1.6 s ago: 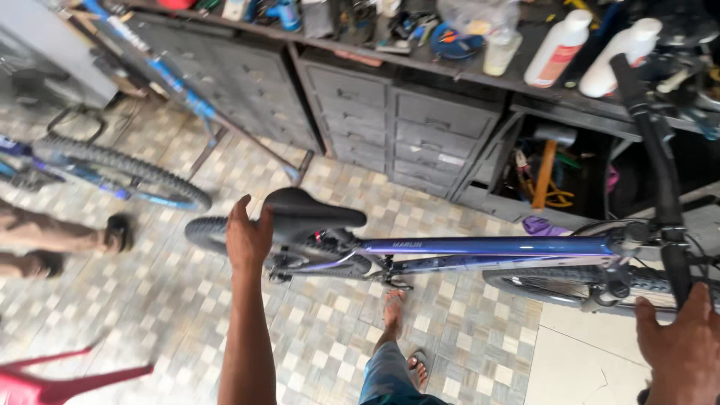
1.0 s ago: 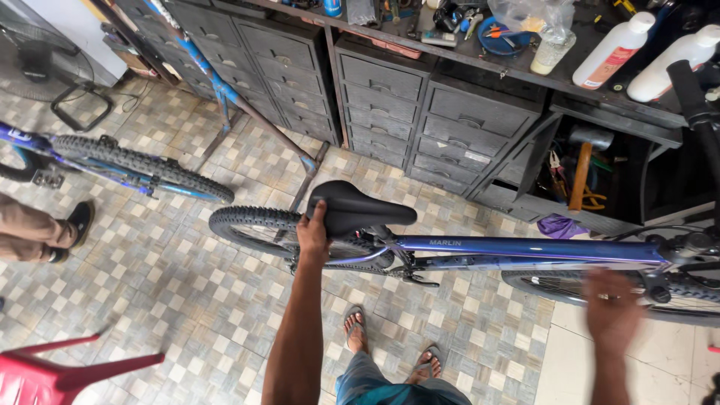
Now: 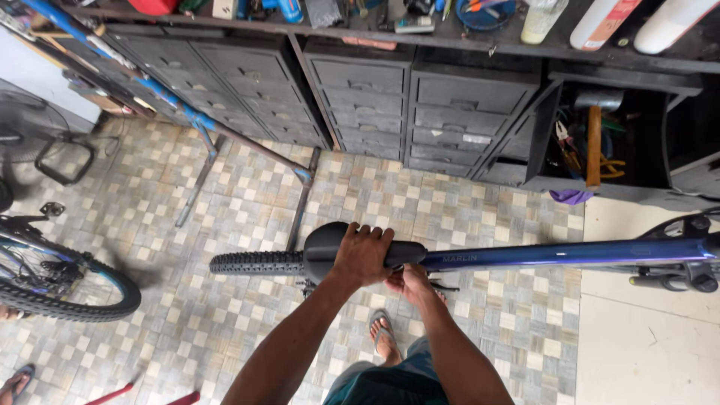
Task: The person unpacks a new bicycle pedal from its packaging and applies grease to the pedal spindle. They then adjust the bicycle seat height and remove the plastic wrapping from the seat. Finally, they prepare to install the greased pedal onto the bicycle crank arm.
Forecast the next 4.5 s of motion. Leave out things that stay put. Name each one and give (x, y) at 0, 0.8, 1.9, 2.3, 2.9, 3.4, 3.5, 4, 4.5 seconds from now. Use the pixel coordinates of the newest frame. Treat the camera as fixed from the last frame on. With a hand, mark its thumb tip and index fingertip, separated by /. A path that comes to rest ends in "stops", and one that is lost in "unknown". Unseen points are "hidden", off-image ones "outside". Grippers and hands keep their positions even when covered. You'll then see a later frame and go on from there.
blue-purple Marlin mountain bike: (478, 258) (483, 260) (478, 261) (475, 264) (476, 264) (467, 262) (464, 258) (468, 261) (476, 258)
black bicycle saddle: (358, 251) (339, 245) (339, 248) (339, 248) (340, 251) (335, 256) (335, 252) (332, 245) (330, 247)
left hand: (389, 271)/(385, 238) (374, 266)/(375, 233) (375, 271)/(373, 236) (377, 267)/(375, 237) (380, 273)/(376, 236) (375, 271)/(367, 234) (372, 270)/(368, 233) (373, 268)/(368, 230) (370, 261)/(367, 228)
right hand: (403, 255)/(390, 266) (388, 279)/(382, 270) (380, 286)/(388, 280) (393, 294)/(400, 251) (405, 271)/(395, 254) (399, 271)/(399, 253) (392, 276)/(393, 256) (384, 282)/(396, 286) (396, 250)/(397, 245)

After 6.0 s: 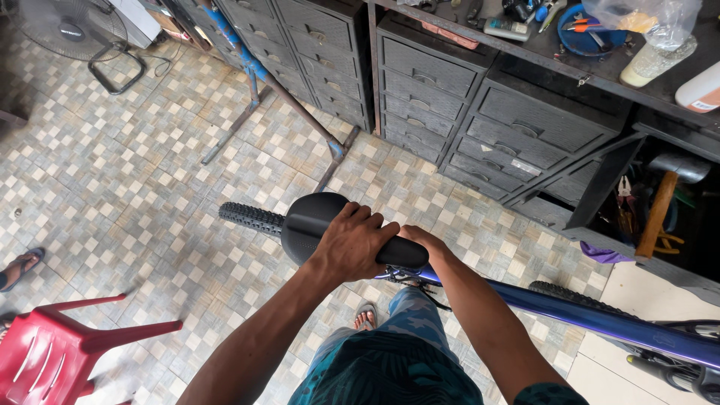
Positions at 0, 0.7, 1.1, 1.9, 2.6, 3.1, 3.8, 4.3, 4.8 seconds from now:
black bicycle saddle: (345, 237) (344, 235) (346, 236) (342, 238) (344, 237) (347, 237) (349, 234) (359, 221) (357, 221)
left hand: (380, 261)/(390, 231) (380, 262)/(388, 233) (387, 261)/(390, 232) (375, 268)/(389, 233) (380, 270)/(388, 236) (386, 271)/(395, 234) (383, 265)/(396, 234) (400, 251)/(402, 218) (396, 247)/(401, 219)
right hand: (391, 247)/(394, 249) (395, 248)/(398, 247) (396, 283)/(402, 275) (366, 267)/(359, 268) (372, 288)/(379, 293) (379, 296)/(408, 256) (402, 289)/(398, 252) (412, 255)/(411, 243) (413, 246)/(414, 241)

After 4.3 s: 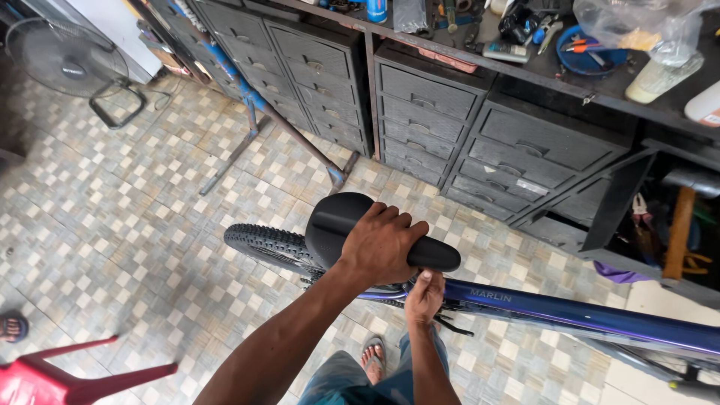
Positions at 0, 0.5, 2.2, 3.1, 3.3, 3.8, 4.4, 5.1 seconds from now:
blue-purple Marlin mountain bike: (512, 300) (509, 299) (196, 304) outside (146, 119) (120, 55) (104, 65) (123, 67)
black bicycle saddle: (371, 239) (369, 239) (177, 245) outside outside outside outside outside
left hand: (416, 270)/(416, 235) (412, 265)/(416, 236) (83, 212)/(123, 202) outside outside outside outside outside

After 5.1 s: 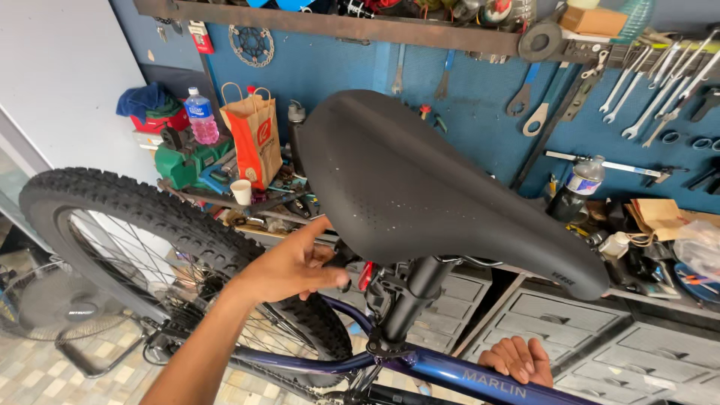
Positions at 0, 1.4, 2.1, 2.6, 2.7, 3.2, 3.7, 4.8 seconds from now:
blue-purple Marlin mountain bike: (506, 388) (500, 368) (487, 361) (491, 365) (489, 362) (490, 361) (497, 356) (492, 343)
black bicycle saddle: (433, 191) (412, 165) (424, 158) (427, 173) (427, 172) (446, 164) (450, 166) (478, 192)
black repair stand clamp handle: (342, 259) (320, 249) (333, 259) (341, 249) (349, 227) (348, 245) (362, 232) (358, 220)
left hand: (346, 285)/(348, 227) (318, 265)/(320, 240) (341, 304)/(320, 276) (336, 271)/(356, 241) (333, 250)/(352, 237) (343, 256)/(337, 243) (353, 271)/(345, 225) (354, 259)/(349, 227)
right hand: (535, 334)/(534, 368) (534, 324)/(527, 352) (506, 317)/(505, 347) (507, 312)/(508, 345) (506, 311)/(508, 343) (508, 313)/(512, 346) (516, 313)/(517, 342) outside

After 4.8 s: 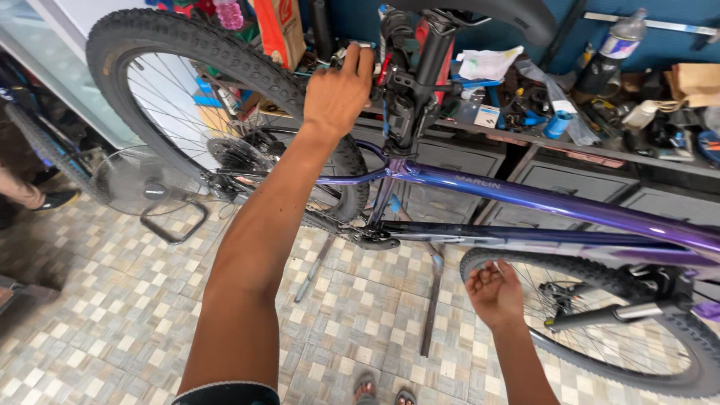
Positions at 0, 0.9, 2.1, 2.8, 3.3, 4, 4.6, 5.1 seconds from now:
left hand: (365, 100)/(358, 58) outside outside outside outside outside outside outside
right hand: (501, 258)/(491, 267) outside outside outside outside outside outside outside

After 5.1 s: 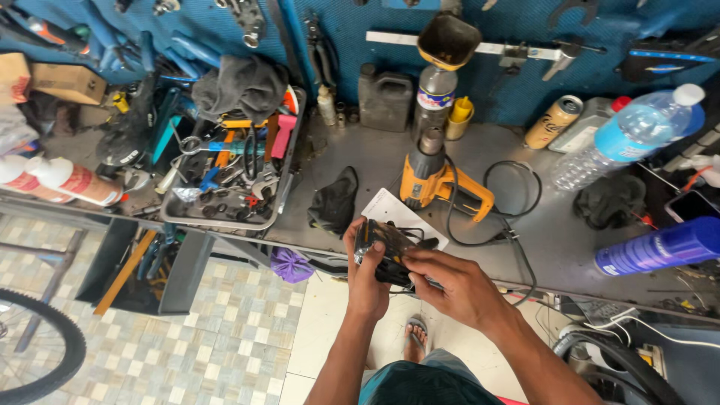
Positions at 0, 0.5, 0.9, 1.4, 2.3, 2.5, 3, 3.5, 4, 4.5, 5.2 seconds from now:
pair of black bicycle pedals: (388, 252) (366, 262) (356, 257) (337, 248) (329, 253) (328, 256) (328, 258) (302, 255) (287, 248) (375, 235) (423, 231)
clear plastic pedal wrapping: (390, 250) (362, 266) (354, 263) (337, 248) (317, 251) (317, 254) (317, 258) (330, 217) (358, 142) (346, 154) (346, 154)
left hand: (379, 246)/(366, 220) (385, 257)/(346, 235) (376, 264)/(335, 234) (343, 258)/(308, 215) (297, 248)/(321, 235) (331, 265)/(327, 242) (327, 273)/(315, 251) (291, 260)/(282, 242) (287, 265)/(273, 249) (371, 262)/(367, 235) (412, 233)/(416, 225)
right hand: (413, 279)/(407, 260) (403, 281)/(401, 271) (397, 267)/(395, 260) (390, 237)/(381, 223) (346, 257)/(313, 210) (339, 249)/(323, 234) (338, 268)/(316, 229) (348, 209)/(347, 223) (373, 163)/(394, 160) (385, 251)/(386, 239) (472, 251)/(475, 228)

